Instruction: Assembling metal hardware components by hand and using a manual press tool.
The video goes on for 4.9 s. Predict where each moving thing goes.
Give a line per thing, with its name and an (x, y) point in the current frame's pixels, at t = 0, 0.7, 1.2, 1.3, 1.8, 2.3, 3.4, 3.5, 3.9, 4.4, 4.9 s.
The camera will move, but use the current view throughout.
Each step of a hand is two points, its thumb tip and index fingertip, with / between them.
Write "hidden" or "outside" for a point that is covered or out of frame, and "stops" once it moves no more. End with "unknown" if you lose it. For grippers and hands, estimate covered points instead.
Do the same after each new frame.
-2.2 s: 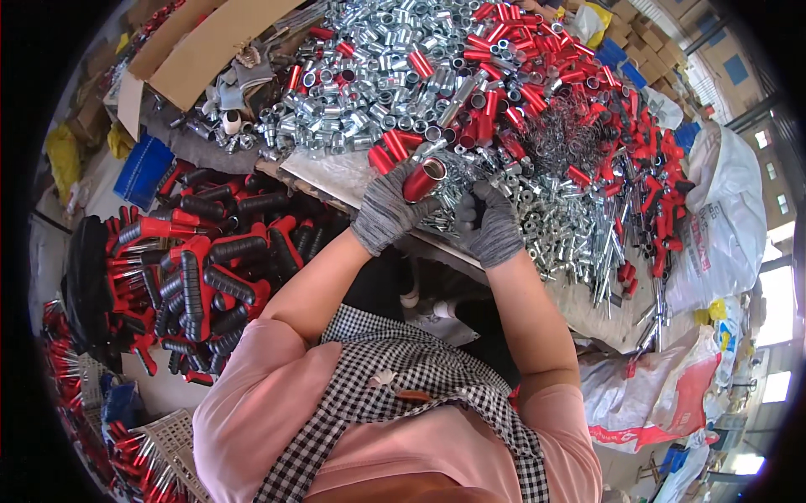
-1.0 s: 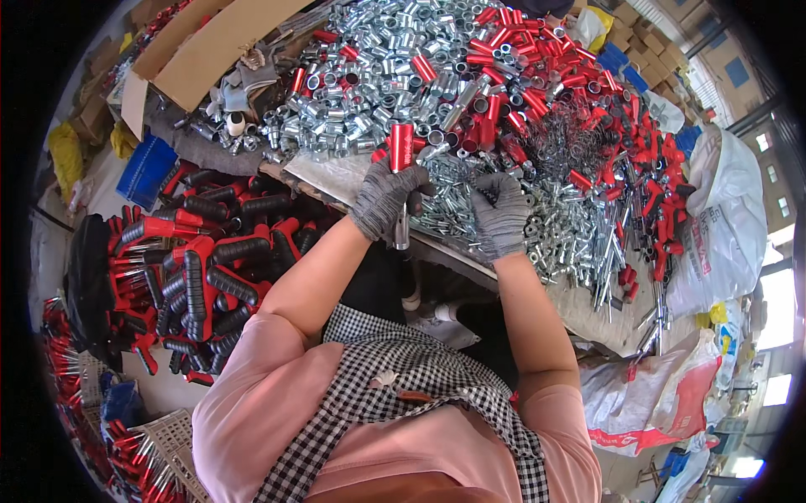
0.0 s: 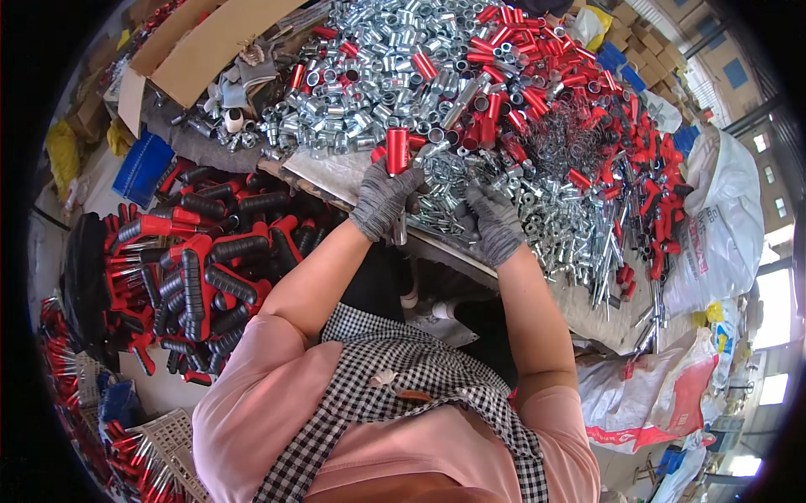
steel barrel with red sleeve: (397, 162) (397, 155) (400, 181) (398, 181) (430, 256) (476, 274) (458, 267) (458, 271) (444, 281) (449, 322) (472, 304)
dark coil spring: hidden hidden hidden hidden (486, 256) (522, 272) (486, 262) (496, 266) (483, 292) hidden hidden
red and black pistol-grip handle: hidden hidden hidden hidden hidden hidden (621, 262) (582, 295) (537, 337) (517, 352) (515, 357)
left hand: (422, 172)/(418, 167) (423, 164)/(418, 164) (409, 199)/(401, 185) (415, 198)/(402, 188) (439, 265)/(438, 247) (479, 297)/(488, 267) (465, 284)/(467, 262) (463, 288)/(466, 263) (433, 289)/(439, 263) (434, 335)/(435, 318) (451, 300)/(452, 284)
right hand: (466, 189)/(463, 195) (472, 192)/(478, 181) (502, 201)/(499, 188) (507, 202)/(504, 189) (480, 261)/(477, 248) (518, 295)/(528, 243) (644, 278)/(637, 253) (596, 293)/(593, 273) (547, 360)/(523, 320) (511, 361)/(509, 330) (506, 344)/(494, 331)

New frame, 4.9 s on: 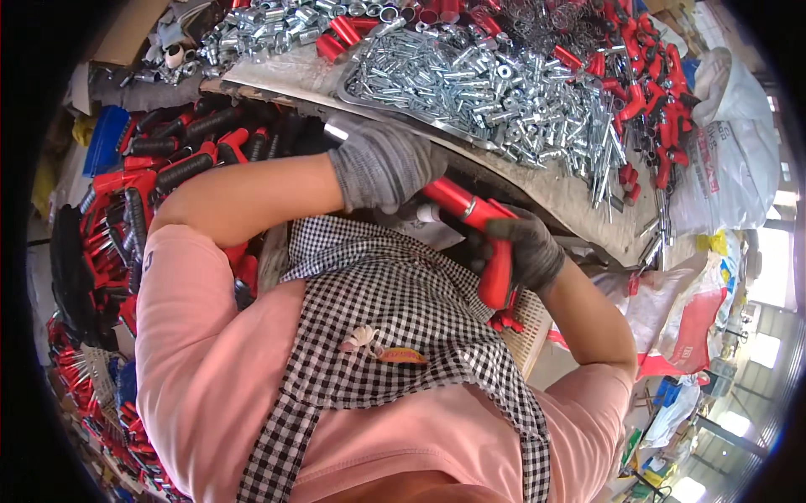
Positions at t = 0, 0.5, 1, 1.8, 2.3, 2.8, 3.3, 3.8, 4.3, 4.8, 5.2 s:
steel barrel with red sleeve: (441, 191) (426, 207) (450, 165) (433, 207) (425, 186) (414, 116) (408, 182) hidden hidden hidden hidden
red and black pistol-grip handle: (497, 254) (511, 220) (480, 243) (487, 237) (470, 235) (417, 217) (333, 228) (335, 232) (326, 225) (321, 219) (319, 220)
small silver nozzle: hidden hidden hidden hidden hidden hidden hidden (474, 163) (431, 167) (408, 152) (416, 152)
left hand: (414, 188)/(415, 169) (402, 226)/(406, 214) (424, 146)/(440, 125) (403, 219)/(403, 203) (406, 181)/(404, 165) (384, 47)/(383, 23) (415, 195)/(417, 203) (437, 189)/(441, 201) (415, 198)/(444, 166) (400, 179)/(420, 146) (407, 177)/(427, 145)
right hand: (484, 238)/(470, 223) (493, 232)/(474, 205) (489, 229)/(466, 195) (477, 252)/(465, 225) (460, 246)/(452, 214) (394, 225)/(419, 178) (544, 139)/(572, 134) (472, 177)/(467, 153) (435, 185)/(413, 158) (481, 78)/(478, 64) (483, 52)/(497, 52)

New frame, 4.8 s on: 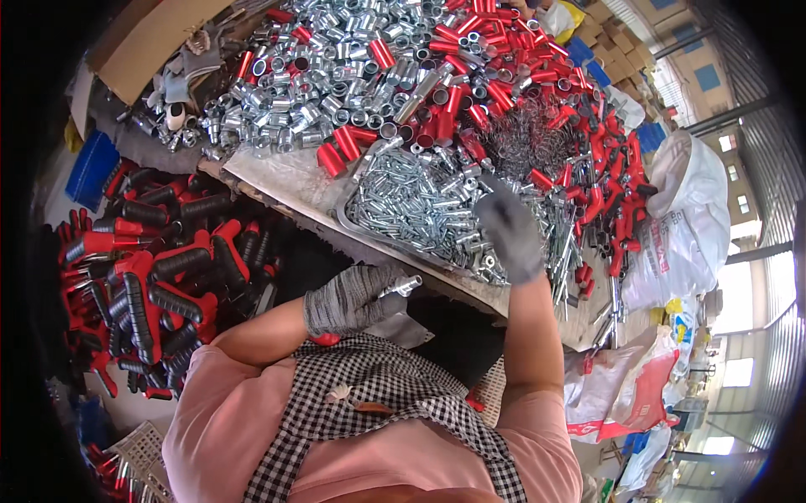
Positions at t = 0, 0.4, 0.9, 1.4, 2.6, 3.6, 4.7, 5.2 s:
red and black pistol-grip handle: (326, 338) (323, 337) (326, 337) hidden (336, 345) hidden hidden (446, 335)
small silver nozzle: (405, 285) (412, 286) (426, 292) (458, 310) (442, 316) (405, 334) (424, 335) (295, 271)
silver threaded cap: hidden (476, 173) (453, 293) (435, 318) (422, 318) (403, 336) (420, 336) (328, 283)
left hand: (397, 310)/(415, 280) (404, 309)/(421, 278) (405, 326)/(419, 300) (420, 342)/(424, 313) (415, 349)/(432, 315) (391, 337)/(412, 319) (418, 335)/(434, 319) (415, 310)/(411, 318)
right hand: (473, 219)/(470, 198) (471, 171)/(482, 169) (449, 300)/(444, 296) (430, 324)/(434, 274) (426, 356)/(425, 277) (373, 348)/(378, 324) (385, 343)/(387, 324) (472, 336)/(427, 316)

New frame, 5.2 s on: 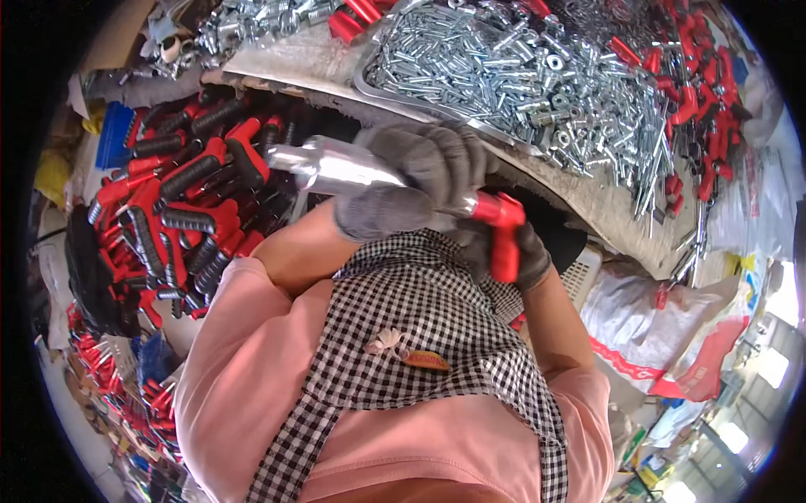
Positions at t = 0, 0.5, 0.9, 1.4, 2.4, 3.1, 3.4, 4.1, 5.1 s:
steel barrel with red sleeve: (435, 195) hidden hidden hidden (446, 224) (556, 302) (505, 283) (496, 257) hidden
red and black pistol-grip handle: (501, 231) (499, 240) (486, 234) (489, 244) (496, 269) (543, 350) (500, 316) (496, 289) hidden
small silver nozzle: (287, 158) hidden hidden hidden hidden (570, 253) hidden hidden hidden
silver threaded cap: (332, 166) hidden hidden hidden (419, 192) (568, 267) hidden hidden hidden
left hand: (427, 189)/(437, 203) (505, 204)/(512, 207) (443, 280)/(451, 278) (468, 236)/(467, 239) (410, 165)/(422, 171) (610, 255)/(620, 203) (539, 152)/(558, 138) (516, 127)/(527, 104) (524, 142)/(544, 124)
right hand: (535, 235)/(479, 205) (494, 232)/(492, 219) (484, 218)/(481, 208) (462, 191)/(463, 183) (486, 284)/(479, 244) (542, 347)/(544, 321) (506, 315)/(517, 301) (475, 260)/(482, 255) (491, 295)/(496, 294)

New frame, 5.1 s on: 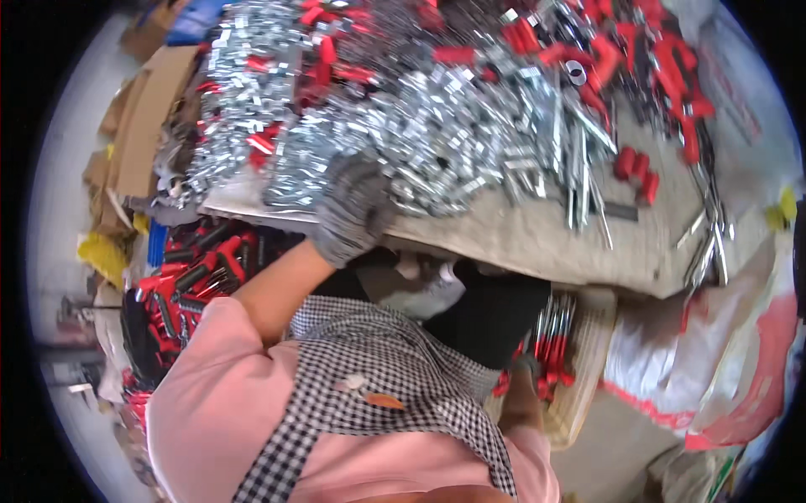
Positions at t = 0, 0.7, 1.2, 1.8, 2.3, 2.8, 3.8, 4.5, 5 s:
steel plunger rod: hidden hidden hidden (391, 270) (414, 252) (370, 239) (462, 207) (378, 288) (387, 256)
slim silver inner tube: hidden hidden hidden hidden hidden (263, 77) hidden (341, 270) (354, 228)
left hand: (386, 206)/(385, 182) (310, 205)/(294, 186) (315, 221)/(306, 204) (303, 169)/(296, 149) (290, 67)/(290, 64) (267, 87)/(271, 87) (359, 213)/(355, 181) (329, 291)/(346, 261) (304, 143)/(297, 102)
right hand: (516, 362)/(523, 360) (555, 177)/(577, 160) (592, 114)/(608, 107) (403, 225)/(393, 236) (436, 225)/(425, 200) (369, 268)/(384, 237) (456, 249)/(441, 240) (376, 301)/(369, 257) (360, 270)/(379, 240)

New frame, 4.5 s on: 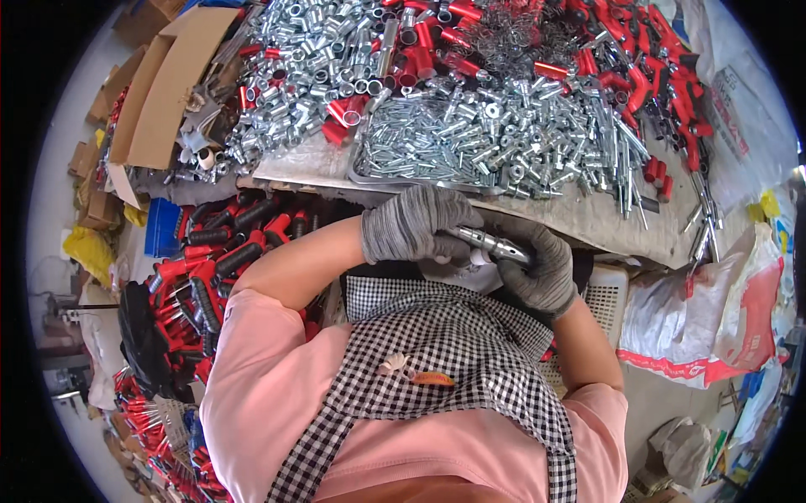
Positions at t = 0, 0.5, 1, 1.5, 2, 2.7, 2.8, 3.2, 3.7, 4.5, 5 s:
steel plunger rod: (510, 253) (522, 225) (531, 227) hidden hidden hidden hidden hidden hidden hidden hidden
slim silver inner tube: (474, 236) (489, 200) (502, 201) (473, 257) hidden hidden hidden hidden hidden hidden hidden
long silver outer tube: (385, 50) (385, 50) (400, 38) (419, 235) (475, 255) (488, 228) (488, 231) (477, 257) (481, 259) (460, 265) (461, 265)
left hand: (459, 257)/(479, 229) (430, 116)/(416, 77) (368, 49)/(371, 44) (436, 236)/(439, 234) (473, 235)/(469, 241) (447, 171)/(458, 160) (464, 203)/(469, 196) (459, 216)/(461, 218) (465, 267)/(464, 255) (447, 284)/(440, 255) (444, 281)/(427, 261)
right hand: (506, 264)/(503, 226) (500, 235)/(508, 212) (519, 232)/(528, 211) (475, 286)/(489, 241) (468, 273)/(473, 245) (493, 254)/(504, 229) (488, 257)/(496, 231) (473, 280)/(494, 234) (476, 275)/(487, 242) (471, 280)/(472, 249) (463, 275)/(459, 249)

